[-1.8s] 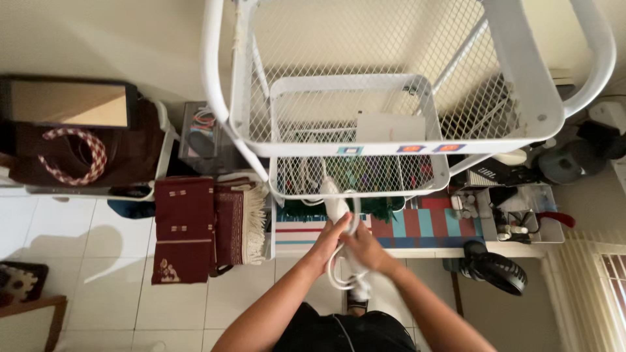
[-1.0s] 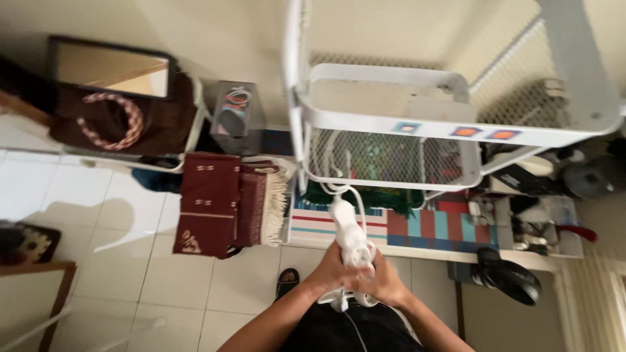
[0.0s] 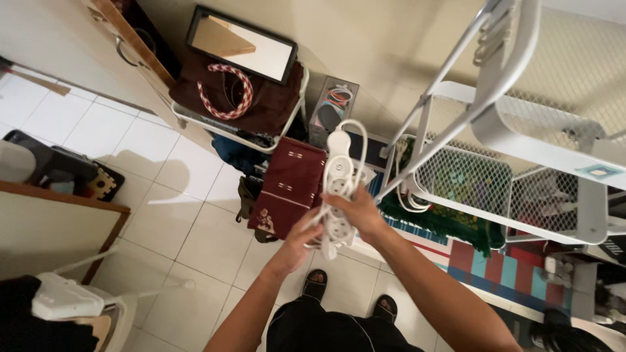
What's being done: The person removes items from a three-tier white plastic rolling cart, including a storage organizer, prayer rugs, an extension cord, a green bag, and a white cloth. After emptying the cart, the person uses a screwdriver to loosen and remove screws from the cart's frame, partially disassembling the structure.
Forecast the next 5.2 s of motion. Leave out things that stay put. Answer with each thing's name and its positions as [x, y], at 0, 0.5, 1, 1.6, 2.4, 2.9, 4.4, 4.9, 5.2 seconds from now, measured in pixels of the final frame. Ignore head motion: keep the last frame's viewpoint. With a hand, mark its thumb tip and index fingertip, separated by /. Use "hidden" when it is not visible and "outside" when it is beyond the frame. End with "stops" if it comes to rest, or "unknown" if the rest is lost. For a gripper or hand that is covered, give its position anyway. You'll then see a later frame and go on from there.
white power strip with cord: [338, 191] [299, 175] [296, 163] [304, 175] stops
grey iron with white cord: [413, 181] [413, 181] [413, 181] [419, 184] [448, 239] [469, 271] [337, 128] [332, 109] [335, 100]
left hand: [320, 224]/[329, 207] [271, 183]/[274, 178] [306, 195]/[284, 161] [347, 265]/[346, 249] [445, 192]/[440, 178] [441, 228]/[448, 224] [344, 93]/[340, 92] [331, 71]/[328, 69] [331, 64]/[327, 67]
right hand: [324, 198]/[330, 190] [290, 168]/[292, 168] [307, 183]/[316, 174] [423, 173]/[427, 172] [462, 236]/[452, 232] [482, 267]/[463, 261] [331, 114]/[338, 110] [339, 121]/[352, 91] [342, 123]/[357, 92]

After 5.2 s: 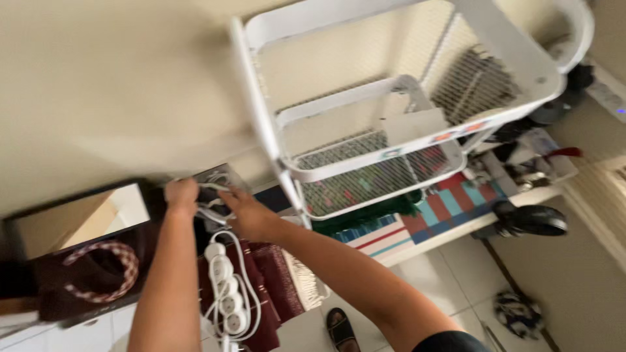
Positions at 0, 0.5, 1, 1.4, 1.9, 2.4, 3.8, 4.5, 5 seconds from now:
green patterned prayer rug: [357, 191] [357, 191] [357, 191] [357, 191] [357, 191] [357, 191] [357, 191] [369, 199] [359, 188]
white three-tier rolling cart: [377, 132] [377, 132] [384, 138] [380, 138] [383, 143] [392, 137] stops
left hand: [185, 167]/[185, 170] [260, 184]/[258, 175] [319, 209]/[315, 200] [325, 215]/[322, 213] [324, 219]/[319, 213] [397, 197]/[379, 179] [395, 238]/[394, 234] [373, 235]/[362, 225] [348, 199]/[334, 193]
right hand: [230, 222]/[221, 187] [406, 266]/[392, 257] [471, 174]/[477, 144] [481, 173]/[488, 164] [402, 107]/[403, 105] [396, 173]/[395, 179] [468, 197]/[477, 184] [402, 199]/[402, 193] [391, 189]/[390, 180]

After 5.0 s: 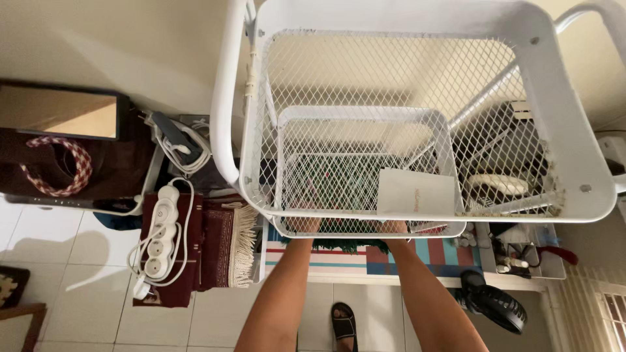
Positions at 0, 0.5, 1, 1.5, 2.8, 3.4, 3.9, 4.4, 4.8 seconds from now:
green patterned prayer rug: [342, 196] [341, 205] [344, 237] [353, 285] [356, 318] [364, 313] [376, 340] [348, 293] [306, 310]
left hand: [329, 200]/[319, 187] [322, 204]/[313, 190] [326, 242]/[318, 227] [324, 265]/[318, 253] [318, 304]/[331, 293] [328, 323]/[340, 301] [311, 309]/[309, 305] [309, 338]/[306, 293] outside/[279, 315]
right hand: [377, 209]/[382, 200] [382, 203]/[387, 192] [399, 212]/[387, 203] [397, 232]/[402, 220] [416, 300]/[394, 293] [404, 315]/[397, 313] [407, 319]/[407, 319] [402, 239]/[381, 236] [311, 337]/[313, 304]

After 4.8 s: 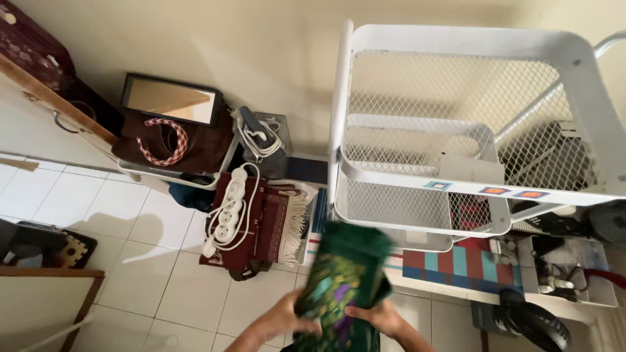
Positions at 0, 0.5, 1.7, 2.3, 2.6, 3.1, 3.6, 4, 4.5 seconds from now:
green patterned prayer rug: [342, 288] [208, 233] [228, 201] [233, 203] stops
white cloth: [393, 210] [393, 210] [393, 210] [382, 205] [386, 202] [409, 222] [388, 304] [416, 324] [435, 318]
left hand: [320, 321]/[317, 290] [188, 240]/[193, 229] [234, 200]/[220, 177] [351, 235]/[347, 227] [349, 218]/[339, 203] [406, 252]/[404, 247] [394, 259]/[390, 245] [429, 323]/[424, 312] [397, 320]/[398, 315]
right hand: [347, 311]/[348, 287] [348, 280]/[342, 264] [407, 244]/[421, 230] [413, 231]/[416, 233] [414, 237]/[424, 230] [400, 235]/[406, 218] [432, 316]/[411, 315] [429, 315]/[434, 309] [475, 326]/[454, 328]

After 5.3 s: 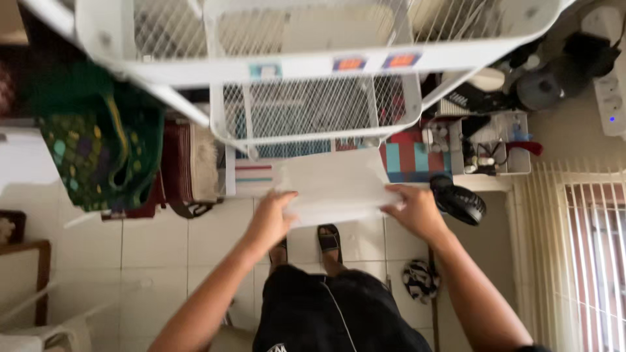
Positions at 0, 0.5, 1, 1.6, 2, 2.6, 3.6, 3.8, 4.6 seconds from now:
white cloth: [335, 188] [317, 169] [333, 224] [310, 220] [305, 215] [290, 221] [353, 240] [409, 271] hidden
left hand: [297, 218]/[296, 194] [256, 150]/[259, 144] [264, 218]/[264, 217] [302, 252]/[308, 226] [315, 220]/[313, 202] [283, 241]/[282, 211] [274, 221]/[276, 205] [269, 215]/[268, 206] [300, 179]/[300, 173]
right hand: [389, 213]/[395, 189] [368, 150]/[366, 140] [392, 204]/[383, 205] [375, 183]/[348, 170] [311, 236]/[312, 227] [293, 241]/[294, 226] [358, 249]/[352, 241] [396, 275]/[393, 273] [349, 228]/[350, 224]

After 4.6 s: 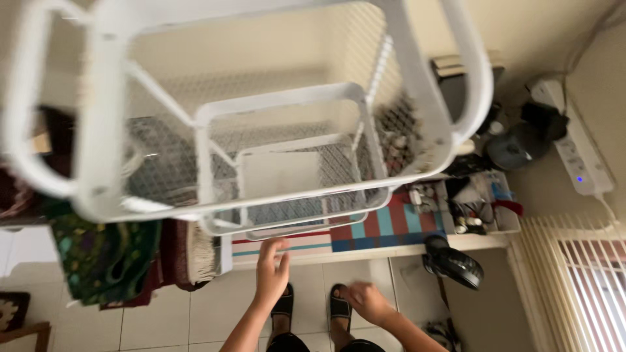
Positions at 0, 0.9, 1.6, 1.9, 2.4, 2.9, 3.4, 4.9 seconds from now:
white three-tier rolling cart: [284, 147] [278, 146] [269, 161] [292, 146] [279, 154] [259, 169] [245, 163] [259, 195]
white paper card: [282, 174] [282, 174] [282, 174] [282, 174] [282, 174] hidden hidden [254, 94]
left hand: [288, 251]/[288, 244] [212, 212]/[202, 199] [172, 155]/[161, 144] [52, 152]/[19, 133] [62, 7]/[66, 18] outside outside [237, 128]/[232, 98]
right hand: [344, 296]/[345, 291] [395, 194]/[398, 177] [337, 257]/[340, 246] [366, 231]/[369, 219] [346, 225]/[341, 226] [376, 229]/[384, 225] [382, 215]/[381, 211] [426, 182]/[415, 179]

